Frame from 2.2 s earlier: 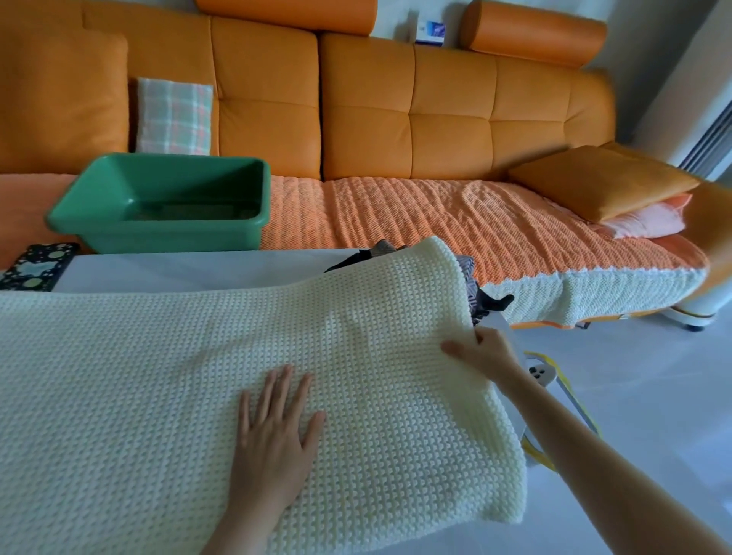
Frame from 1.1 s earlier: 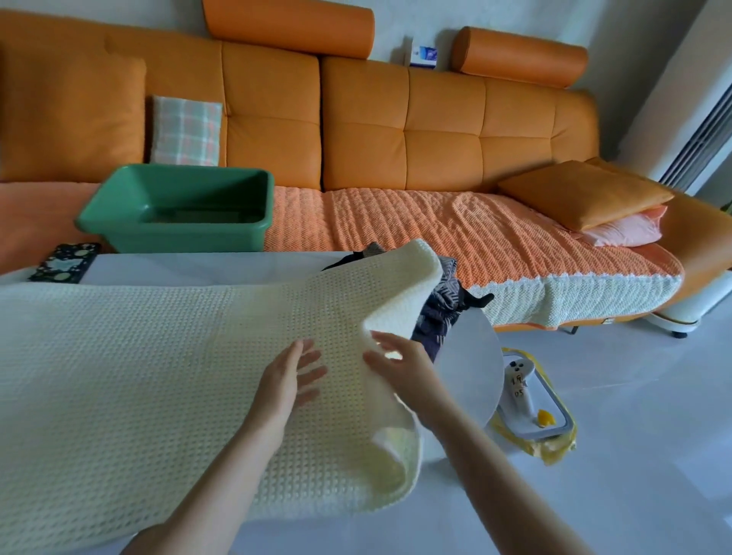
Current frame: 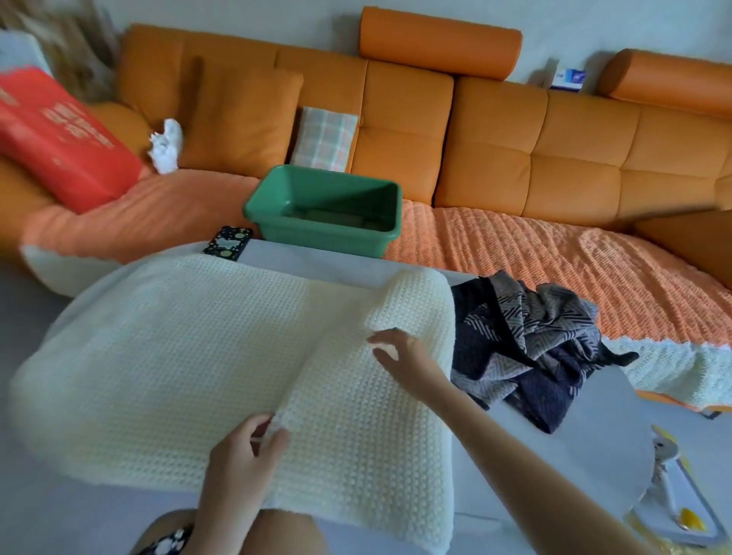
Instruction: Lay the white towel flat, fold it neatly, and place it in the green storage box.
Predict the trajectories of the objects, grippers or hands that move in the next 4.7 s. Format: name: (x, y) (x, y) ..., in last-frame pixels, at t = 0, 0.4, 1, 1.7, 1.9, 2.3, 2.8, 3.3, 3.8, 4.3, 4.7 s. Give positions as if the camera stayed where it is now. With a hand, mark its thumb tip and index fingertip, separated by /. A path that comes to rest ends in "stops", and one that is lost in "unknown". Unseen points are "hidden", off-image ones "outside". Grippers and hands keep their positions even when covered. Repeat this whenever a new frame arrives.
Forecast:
white knitted towel: (246, 383) (263, 380) (248, 376) (244, 363) (226, 354) (171, 352) (189, 348) (180, 365) (183, 370) (193, 364) (269, 368)
left hand: (290, 428)/(283, 418) (296, 442)/(288, 418) (202, 434)/(194, 406) (166, 419)/(162, 416) (116, 415)/(111, 401) outside (22, 368)/(13, 363) (312, 449)/(285, 396) (323, 487)/(290, 404) (328, 461)/(311, 408) (352, 391)/(349, 388)
right hand: (374, 350)/(368, 340) (374, 297)/(404, 275) (313, 286)/(329, 260) (287, 259)/(291, 254) (260, 246)/(265, 239) (176, 236)/(187, 233) (172, 258)/(182, 235) (276, 319)/(293, 296) (272, 366)/(266, 332) (331, 310)/(345, 301) (379, 328)/(399, 299)

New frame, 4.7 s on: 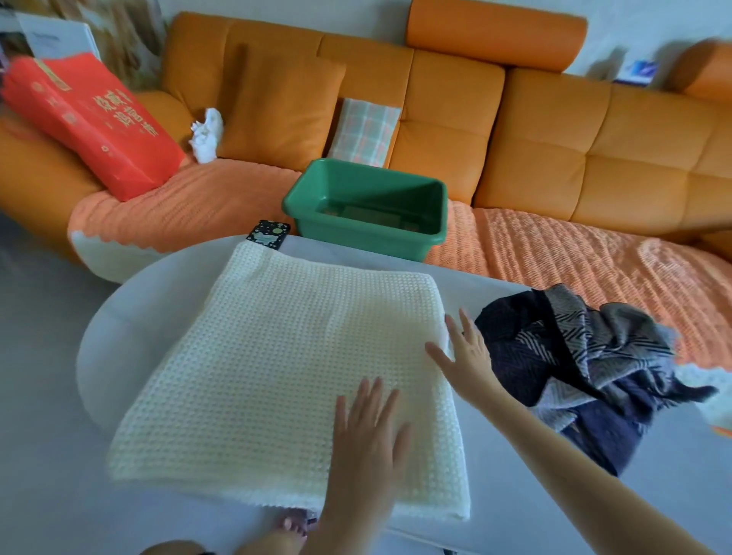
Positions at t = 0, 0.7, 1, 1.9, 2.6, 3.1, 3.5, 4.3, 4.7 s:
white knitted towel: (309, 378) (315, 375) (310, 375) (308, 384) (301, 380) (279, 381) (231, 364) (233, 368) (315, 364)
left hand: (402, 416)/(393, 407) (395, 513)/(392, 455) (408, 522)/(416, 474) (401, 424)/(381, 413) (486, 455)/(439, 394) (379, 401)/(376, 383) (161, 363)/(163, 352) (132, 377)/(125, 391) (230, 381)/(225, 378)
right hand: (426, 342)/(448, 311) (445, 517)/(444, 472) (449, 521)/(450, 503) (402, 374)/(411, 339) (481, 357)/(471, 357) (405, 294)/(407, 298) (239, 219)/(235, 231) (275, 290)/(312, 300) (341, 287)/(377, 272)

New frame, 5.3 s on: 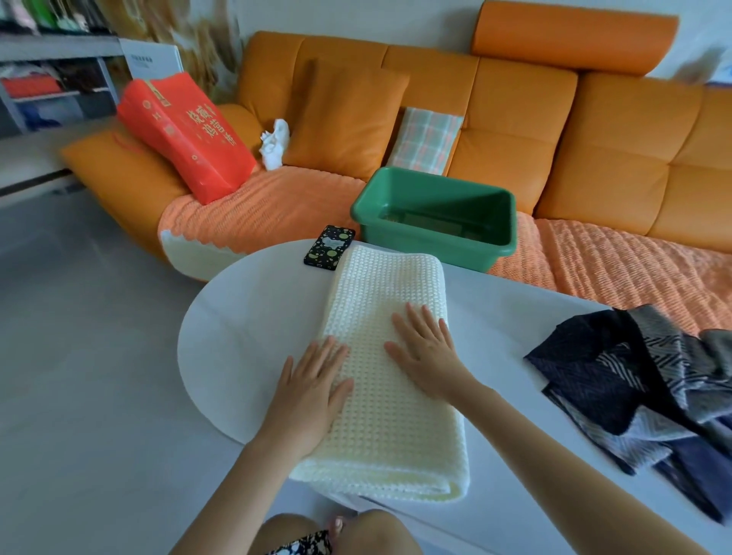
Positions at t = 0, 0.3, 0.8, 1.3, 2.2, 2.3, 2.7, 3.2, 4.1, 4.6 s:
white knitted towel: (383, 368) (388, 365) (386, 368) (394, 369) (391, 337) (393, 331) (398, 287) (403, 294) (420, 334) (415, 336)
left hand: (348, 381)/(346, 336) (368, 488)/(377, 419) (339, 494)/(363, 434) (350, 454)/(374, 413) (343, 415)/(351, 373) (343, 388)/(354, 351) (374, 230)/(384, 213) (385, 244)/(387, 226) (396, 297)/(374, 268) (387, 284)/(363, 260)
right hand: (386, 343)/(394, 309) (417, 524)/(410, 423) (423, 494)/(415, 433) (425, 515)/(437, 427) (433, 387)/(431, 348) (436, 371)/(435, 333) (440, 232)/(442, 219) (429, 244)/(432, 240) (453, 299)/(472, 281) (460, 298)/(477, 286)

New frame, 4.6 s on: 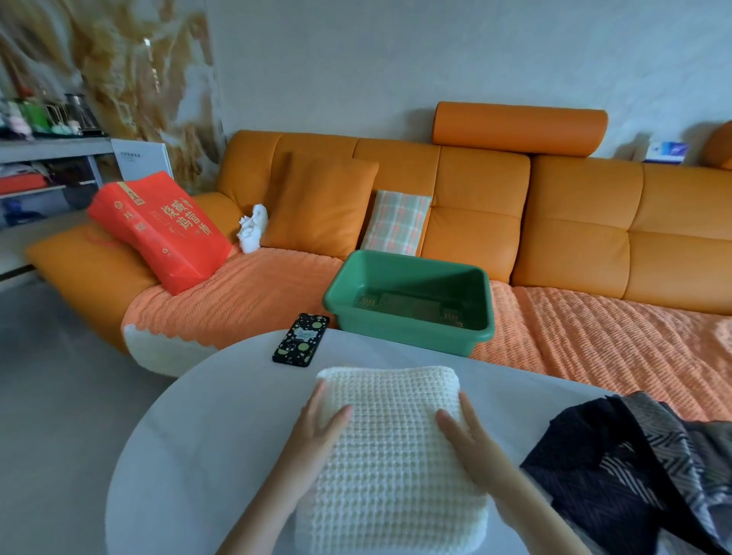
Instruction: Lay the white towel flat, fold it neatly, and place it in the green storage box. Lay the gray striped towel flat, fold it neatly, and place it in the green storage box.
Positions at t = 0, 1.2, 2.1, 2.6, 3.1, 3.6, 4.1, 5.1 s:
white knitted towel: (391, 458) (405, 277) (386, 290) stops
gray striped towel: (652, 469) (652, 469) (652, 469) (652, 469) (665, 466) (660, 468) (604, 484) (458, 491)
left hand: (353, 403)/(329, 369) (367, 253)/(357, 245) (356, 289)/(347, 272) (390, 358)/(390, 349) (472, 531)/(480, 526) (496, 540)/(502, 534) (458, 514)/(463, 547) (236, 537)/(232, 512)
right hand: (438, 409)/(456, 387) (454, 256)/(461, 249) (399, 290)/(424, 277) (488, 366)/(486, 346) (593, 519)/(587, 489) (690, 528)/(711, 527) outside (332, 444)/(336, 445)

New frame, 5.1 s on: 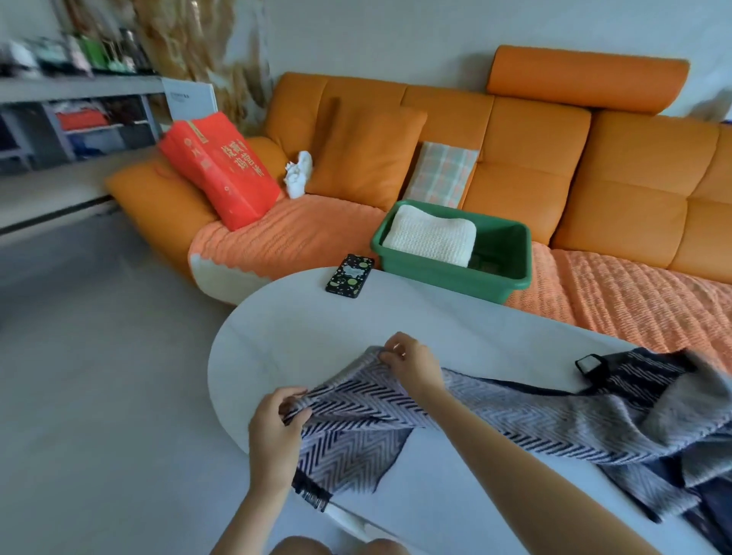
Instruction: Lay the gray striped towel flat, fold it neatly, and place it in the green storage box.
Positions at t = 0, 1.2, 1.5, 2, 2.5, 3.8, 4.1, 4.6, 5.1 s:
gray striped towel: (480, 412) (277, 344) (267, 347) (276, 345) (322, 345) (405, 350) (416, 361) (448, 397) (455, 399)
left hand: (309, 406)/(307, 388) (267, 374)/(261, 365) (266, 379)/(265, 364) (260, 385)/(262, 363) (330, 403)/(334, 389) (341, 430)/(345, 424) (341, 439)/(340, 438) (370, 453)/(372, 461) (490, 464)/(494, 434)
right hand: (382, 353)/(386, 355) (280, 308)/(288, 301) (264, 305)/(274, 304) (283, 298)/(277, 284) (412, 372)/(416, 363) (403, 428)/(395, 419) (395, 429)/(400, 431) (422, 479)/(426, 489) (538, 463)/(539, 440)

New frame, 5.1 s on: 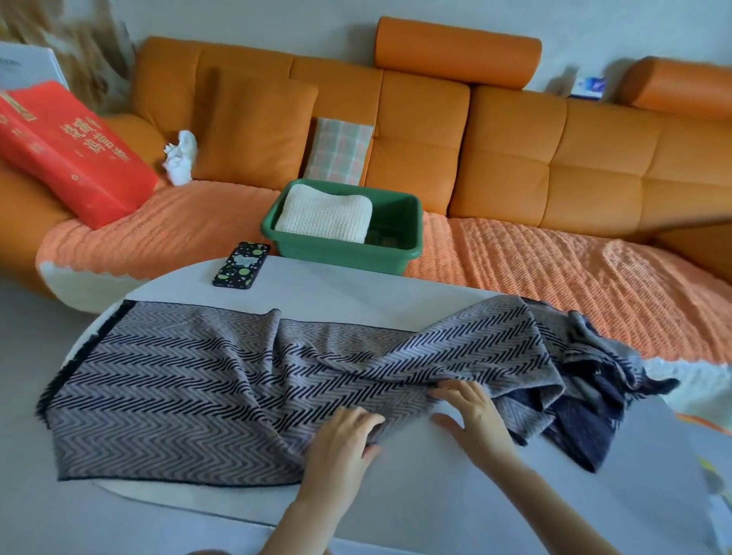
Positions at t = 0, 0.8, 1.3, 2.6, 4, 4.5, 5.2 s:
gray striped towel: (309, 383) (307, 383) (318, 396) (316, 394) (302, 394) (356, 391) (391, 398)
left hand: (385, 432)/(388, 402) (371, 437)/(371, 420) (405, 473)/(393, 474) (269, 404)/(232, 376) (303, 387)/(284, 352) (433, 435)/(409, 415) (431, 437)/(409, 409)
right hand: (433, 419)/(433, 397) (430, 425)/(431, 397) (489, 463)/(481, 468) (350, 373)/(355, 338) (448, 362)/(456, 338) (562, 389)/(549, 384) (617, 439)/(623, 420)

